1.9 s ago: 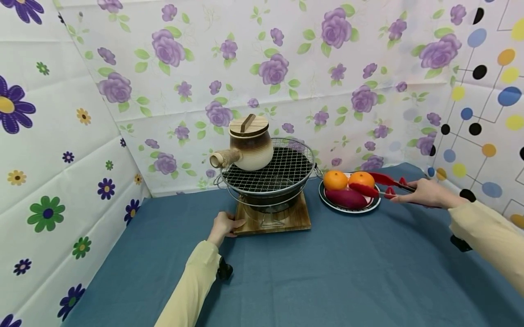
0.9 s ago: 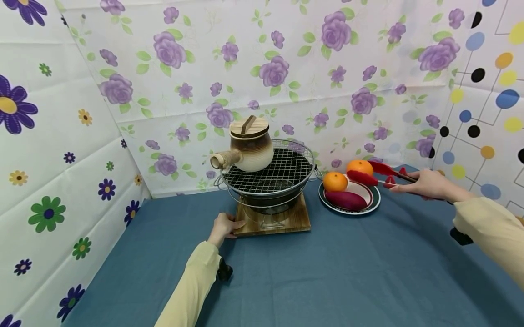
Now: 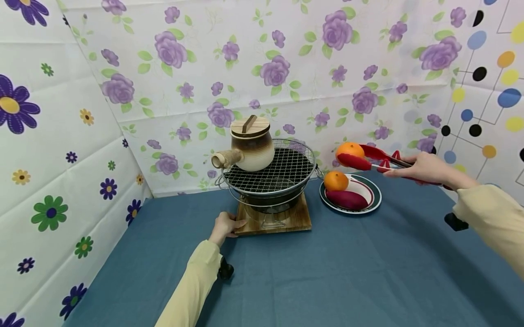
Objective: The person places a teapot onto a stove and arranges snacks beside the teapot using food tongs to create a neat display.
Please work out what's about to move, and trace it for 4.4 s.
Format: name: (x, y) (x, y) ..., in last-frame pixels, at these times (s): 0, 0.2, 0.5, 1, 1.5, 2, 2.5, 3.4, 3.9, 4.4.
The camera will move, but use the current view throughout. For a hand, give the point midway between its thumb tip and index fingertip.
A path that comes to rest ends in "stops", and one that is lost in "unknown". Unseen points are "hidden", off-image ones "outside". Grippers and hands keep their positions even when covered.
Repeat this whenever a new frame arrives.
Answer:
red food tongs: (391, 165) (388, 161) (383, 154) (371, 148) (359, 144) (347, 144) (341, 146) (332, 146) (328, 146) (326, 147)
orange: (350, 154) (347, 150) (341, 144) (328, 138) (317, 136) (307, 137) (302, 139) (295, 141) (293, 142) (291, 144)
right hand: (386, 170) (383, 163) (378, 158) (365, 152) (353, 151) (341, 151) (337, 154) (330, 154) (327, 155) (324, 156)

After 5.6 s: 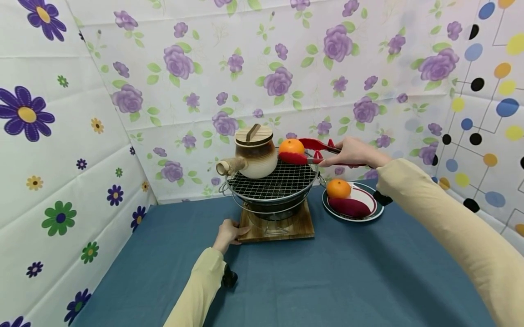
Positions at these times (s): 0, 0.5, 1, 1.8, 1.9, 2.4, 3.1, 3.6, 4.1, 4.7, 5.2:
red food tongs: (325, 154) (329, 157) (337, 158) (356, 154) (362, 153) (376, 149) (382, 161) (378, 177) (374, 187) (373, 192) (370, 194)
right hand: (326, 163) (331, 165) (339, 165) (354, 163) (357, 161) (371, 152) (381, 171) (377, 186) (370, 190) (371, 199) (369, 200)

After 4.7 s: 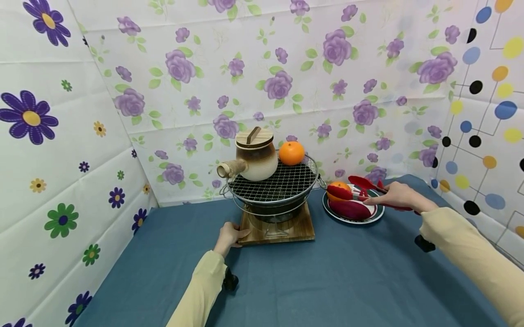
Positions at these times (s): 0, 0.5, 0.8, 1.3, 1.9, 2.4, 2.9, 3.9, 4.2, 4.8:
red food tongs: (373, 193) (370, 196) (368, 198) (366, 198) (367, 199) (367, 198) (368, 198) (372, 187) (374, 183) (376, 176)
orange: (339, 192) (339, 192) (339, 192) (339, 193) (339, 193) (339, 192) (339, 191) (342, 181) (342, 178) (340, 169)
right hand: (371, 201) (369, 202) (367, 202) (363, 205) (364, 204) (364, 204) (365, 203) (372, 193) (374, 190) (376, 184)

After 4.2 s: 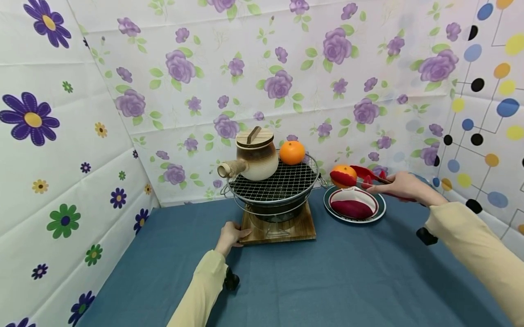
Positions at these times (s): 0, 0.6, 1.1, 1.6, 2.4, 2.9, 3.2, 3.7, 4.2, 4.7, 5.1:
red food tongs: (375, 183) (377, 175) (380, 163) (378, 159) (359, 161) (352, 164) (349, 164) (347, 165) (346, 164) (351, 157) (358, 151)
orange: (343, 177) (341, 168) (341, 156) (335, 152) (315, 158) (310, 162) (308, 164) stops
right hand: (375, 189) (377, 183) (378, 174) (372, 165) (354, 161) (348, 164) (345, 165) (343, 166) (342, 166) (346, 163) (354, 161)

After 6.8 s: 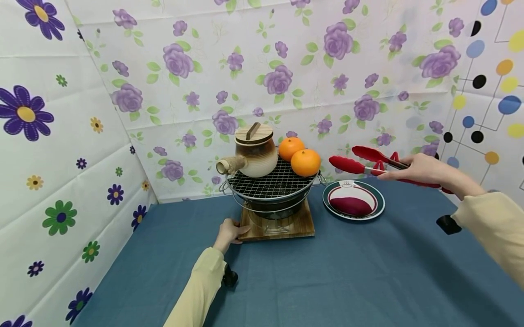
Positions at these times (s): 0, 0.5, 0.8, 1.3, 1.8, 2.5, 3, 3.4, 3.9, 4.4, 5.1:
red food tongs: (388, 168) (387, 182) (388, 188) (388, 198) (387, 203) (387, 208) (387, 208) (387, 205) (392, 195) (399, 182) (403, 162)
purple sweet potato: (350, 206) (350, 206) (350, 206) (350, 206) (350, 206) (350, 206) (351, 204) (352, 200) (354, 189) (358, 174) (358, 152)
right hand: (383, 169) (383, 183) (385, 189) (384, 198) (383, 204) (382, 209) (382, 207) (382, 206) (387, 197) (395, 184) (399, 165)

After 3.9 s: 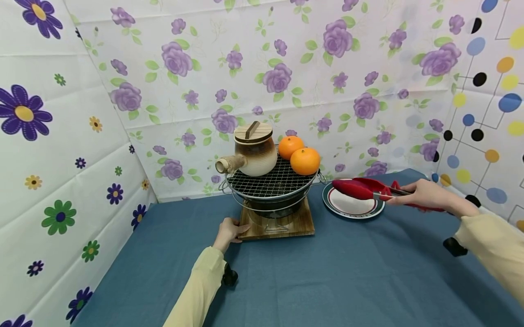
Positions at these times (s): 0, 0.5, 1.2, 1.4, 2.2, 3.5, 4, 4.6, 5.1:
red food tongs: (391, 193) (399, 180) (403, 161) (402, 157) (386, 148) (329, 164) (320, 170) (311, 174) (311, 174)
purple sweet potato: (354, 188) (358, 173) (358, 151) (357, 147) (334, 140) (281, 165) (275, 174) (270, 177) (270, 177)
right hand: (387, 196) (394, 183) (399, 163) (398, 160) (379, 149) (326, 163) (316, 171) (309, 178) (309, 179)

